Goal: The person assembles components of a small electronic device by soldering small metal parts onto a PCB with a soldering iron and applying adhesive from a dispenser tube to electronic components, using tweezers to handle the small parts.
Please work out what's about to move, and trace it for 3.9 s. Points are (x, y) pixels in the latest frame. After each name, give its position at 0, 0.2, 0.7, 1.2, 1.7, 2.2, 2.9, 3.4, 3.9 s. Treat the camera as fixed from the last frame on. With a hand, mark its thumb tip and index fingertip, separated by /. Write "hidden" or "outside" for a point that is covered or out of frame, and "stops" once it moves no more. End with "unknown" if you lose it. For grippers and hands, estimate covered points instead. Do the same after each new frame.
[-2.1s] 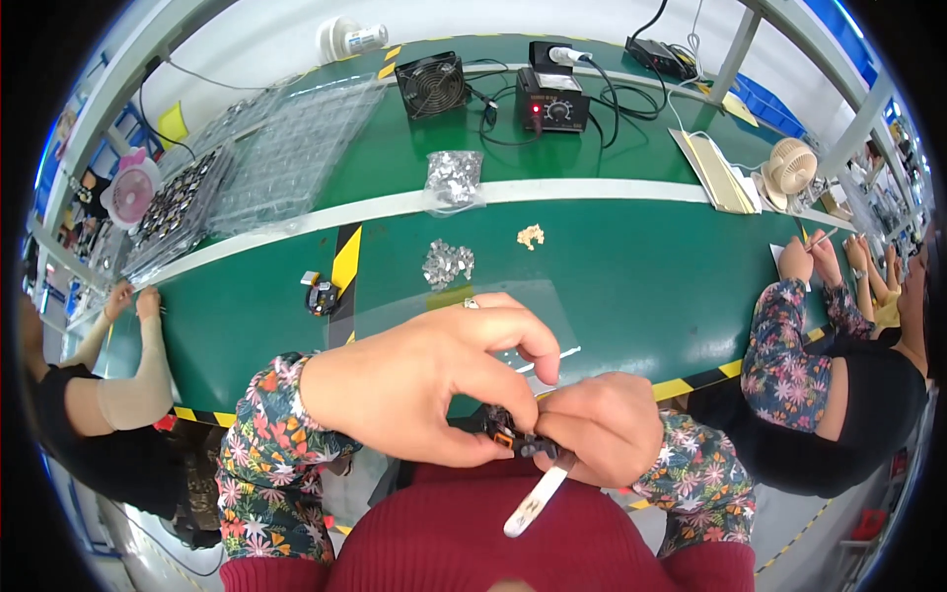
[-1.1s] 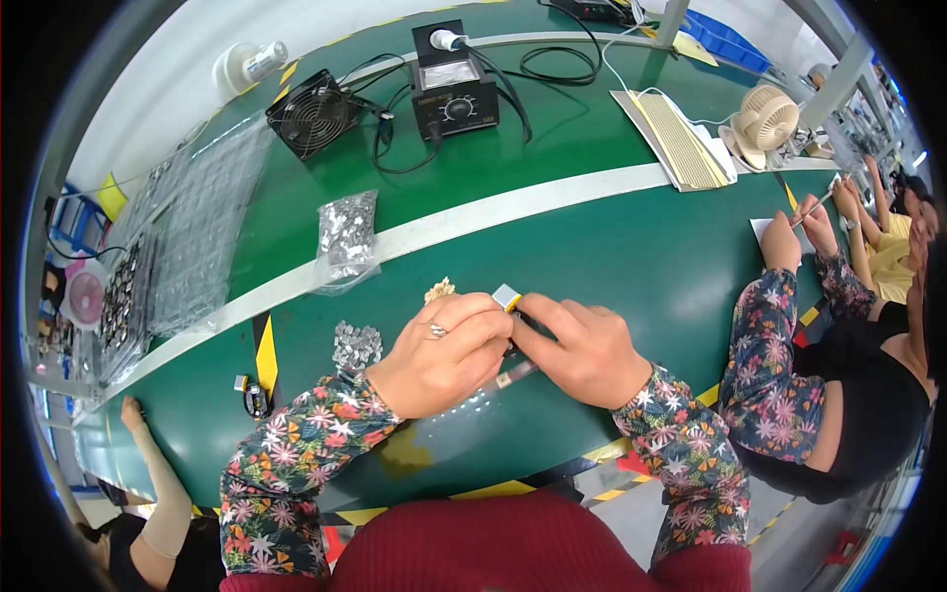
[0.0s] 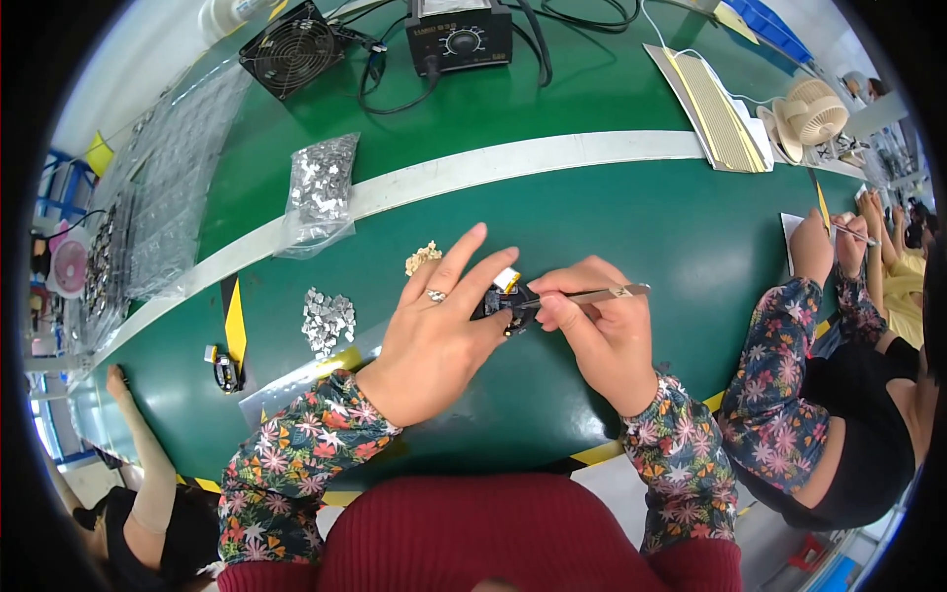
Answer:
metal tweezers: (584, 297) (583, 295) (575, 294) (545, 291) (505, 297) (492, 328) (469, 327) (454, 328) (478, 338)
soldering iron with white wrapped handle: outside outside outside outside outside outside (544, 4) (652, 81) (643, 31)
left hand: (501, 336)/(509, 319) (496, 338)/(506, 324) (494, 339)/(506, 319) (487, 339)/(500, 320) (514, 315)/(526, 286) (504, 339)/(512, 322) (487, 336)/(493, 312) (475, 338)/(488, 312) (486, 346)/(503, 324)
right hand: (551, 298)/(545, 290) (548, 296)/(542, 287) (540, 297)/(534, 292) (522, 301)/(520, 299) (508, 314)/(513, 304) (463, 86)/(480, 50) outside (711, 78)/(680, 69) outside/(643, 16)

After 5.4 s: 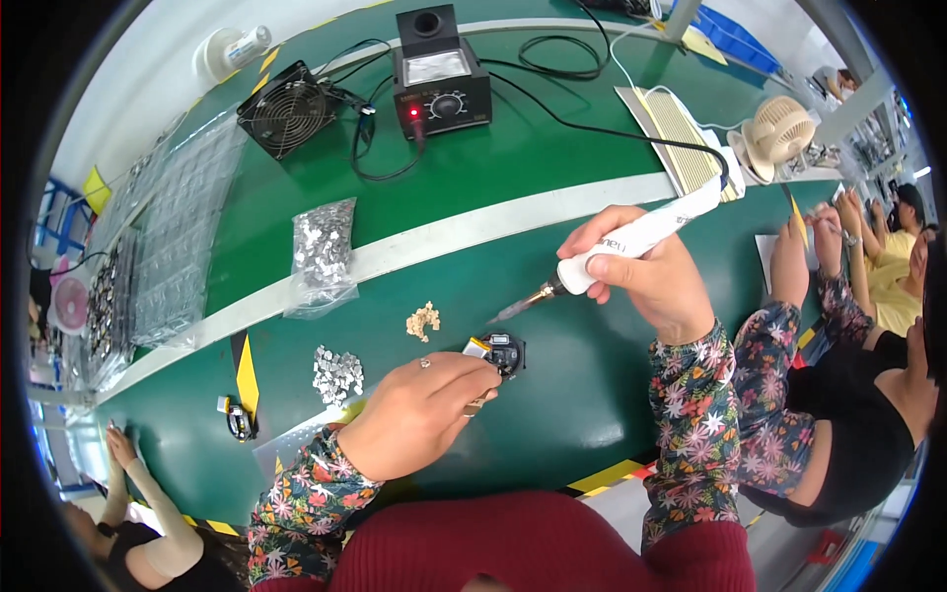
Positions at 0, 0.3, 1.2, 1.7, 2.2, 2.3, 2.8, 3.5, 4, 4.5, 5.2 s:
round black electronic device with silver battery: (503, 354) (503, 354) (503, 354) (503, 354) (503, 354) (503, 354) (503, 354) (503, 353) (483, 310) stops
metal tweezers: (476, 403) (473, 406) (465, 406) (466, 395) (468, 399) (466, 398) (463, 395) (445, 377) (431, 338) (351, 274) (387, 341)
soldering iron with white wrapped handle: (599, 262) (608, 263) (610, 301) (606, 299) (608, 252) (602, 249) (609, 244) (626, 236) (606, 214) (617, 216) (632, 239)
left hand: (487, 404)/(501, 380) (487, 403)/(501, 383) (484, 401)/(498, 378) (486, 391)/(498, 370) (489, 397)/(500, 375) (488, 396)/(500, 373) (485, 390)/(498, 368) (481, 395)/(497, 375) (470, 354)/(484, 335) (395, 272)/(402, 227) (449, 321)/(435, 294)
right hand: (593, 259)/(586, 247) (611, 253)/(603, 242) (579, 327)/(583, 304) (575, 319)/(581, 306) (597, 246)/(586, 235) (590, 243)/(577, 234) (604, 236)/(591, 228) (632, 219)/(614, 212) (611, 205)/(599, 196) (628, 193)/(613, 197) (642, 212)/(634, 220)

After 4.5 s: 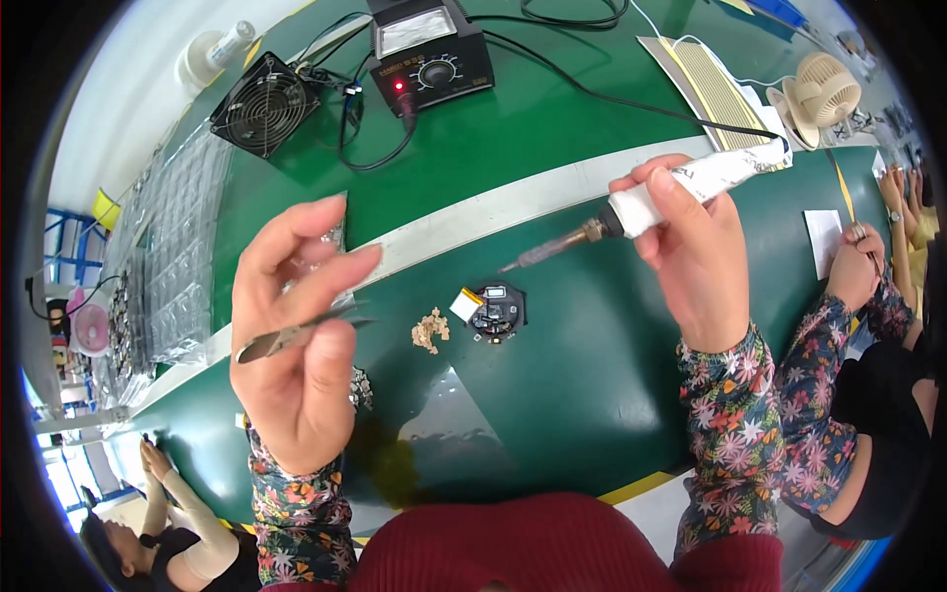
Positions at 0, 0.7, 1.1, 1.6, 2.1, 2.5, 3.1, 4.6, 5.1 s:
round black electronic device with silver battery: (497, 309) (497, 309) (497, 309) (495, 315) (498, 310) (495, 292) (462, 278) (495, 309) (499, 308)
metal tweezers: (300, 330) (368, 383) (411, 353) (455, 370) (468, 363) (472, 345) (401, 239) (473, 366) (474, 362)
soldering iron with white wrapped handle: (648, 204) (673, 232) (692, 234) (687, 239) (694, 242) (704, 233) (702, 226) (618, 246) (611, 249)
left hand: (352, 319)/(357, 256) (436, 355)/(419, 321) (411, 336)/(415, 320) (473, 376)/(503, 326) (478, 357)/(497, 322) (483, 335)/(487, 316) (449, 274)/(450, 268) (483, 357)/(494, 324) (487, 357)/(496, 326)
right hand: (661, 171)/(642, 174) (680, 194)/(669, 203) (711, 186)/(693, 201) (707, 191)/(692, 209) (710, 193)/(693, 204) (720, 183)/(704, 202) (716, 181)/(705, 197) (578, 256)/(584, 239) (569, 261)/(578, 243)

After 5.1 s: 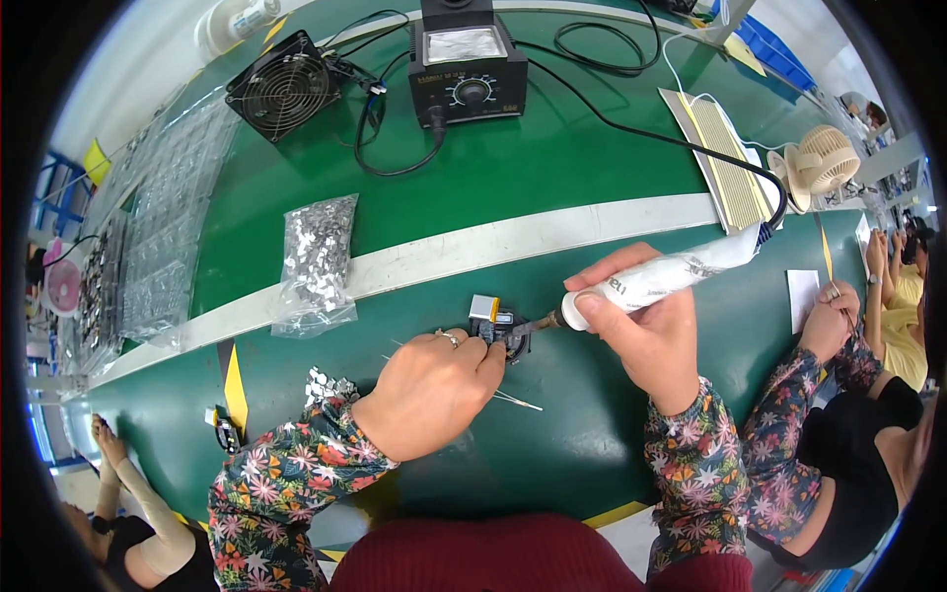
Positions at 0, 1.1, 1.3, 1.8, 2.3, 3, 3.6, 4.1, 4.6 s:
metal tweezers: (471, 383) (437, 347) (446, 353) (444, 364) (450, 365) (456, 361) stops
soldering iron with white wrapped handle: (624, 292) (625, 286) (623, 289) (623, 290) (632, 294) (635, 290) (631, 281) (625, 265) (627, 271)
left hand: (484, 380)/(496, 350) (481, 356)/(485, 332) (483, 358)/(487, 337) (481, 364)/(489, 344) (482, 362)/(492, 345) (488, 358)/(495, 344) (489, 358)/(495, 343) unknown
right hand: (586, 298)/(594, 282) (557, 316)/(572, 297) (553, 318)/(571, 299) (548, 320)/(568, 300) (565, 310)/(582, 295) (572, 303)/(584, 287) (569, 297)/(582, 285) (561, 282)/(581, 276) (553, 290)/(577, 286)

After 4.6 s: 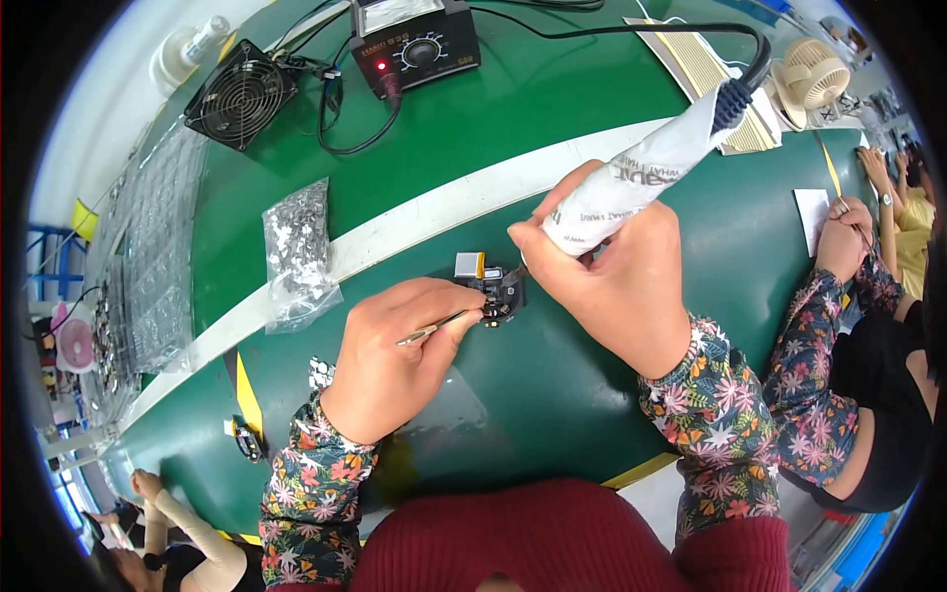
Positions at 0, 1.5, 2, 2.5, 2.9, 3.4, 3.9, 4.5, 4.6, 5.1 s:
metal tweezers: (441, 323) (425, 336) (422, 339) (417, 341) (416, 339) (418, 337) (432, 312) (446, 308) (445, 308) (458, 303)
soldering iron with white wrapped handle: (610, 200) (596, 199) (602, 206) (591, 204) (591, 206) (588, 205) (617, 206) (614, 215) (616, 215) (620, 221)
right hand: (533, 233)/(558, 225) (518, 238)/(549, 225) (520, 241)/(549, 235) (514, 241)/(543, 230) (514, 250)/(537, 218) (512, 251)/(539, 223) (528, 235)/(558, 228) (539, 236)/(561, 233) (541, 236)/(560, 232) (552, 239)/(569, 225)

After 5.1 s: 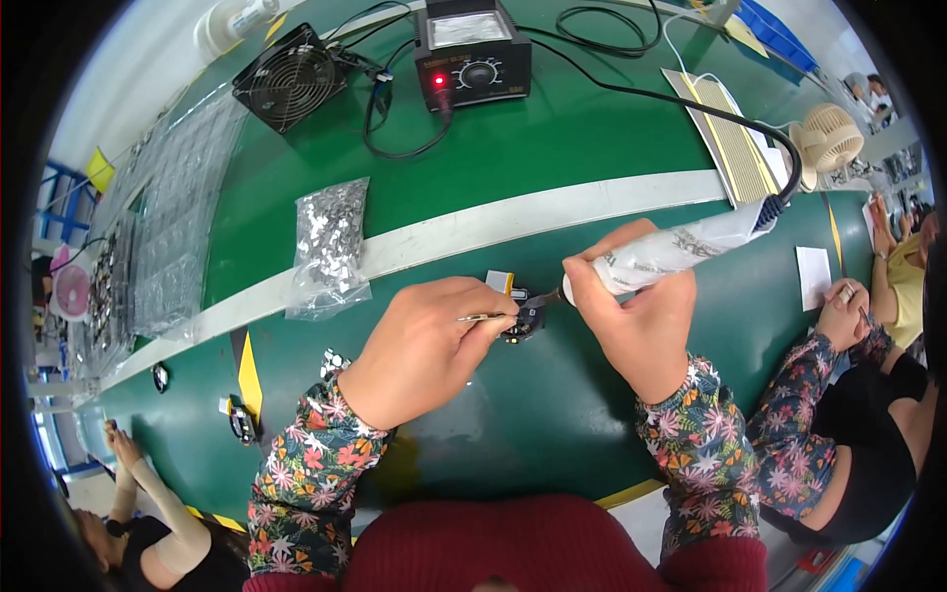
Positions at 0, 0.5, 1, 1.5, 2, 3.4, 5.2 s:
metal tweezers: (485, 317) (503, 310) (504, 312) (506, 314) (503, 315) (483, 312) (449, 306)
soldering iron with white wrapped handle: (644, 262) (650, 268) (646, 263) (643, 260) (641, 256) (637, 242) (620, 246)
right hand: (580, 270)/(598, 259) (591, 267)/(609, 261) (589, 263)/(605, 261) (590, 261)/(606, 262) (583, 263)/(602, 261) (571, 263)/(587, 261) (549, 270)/(579, 258)

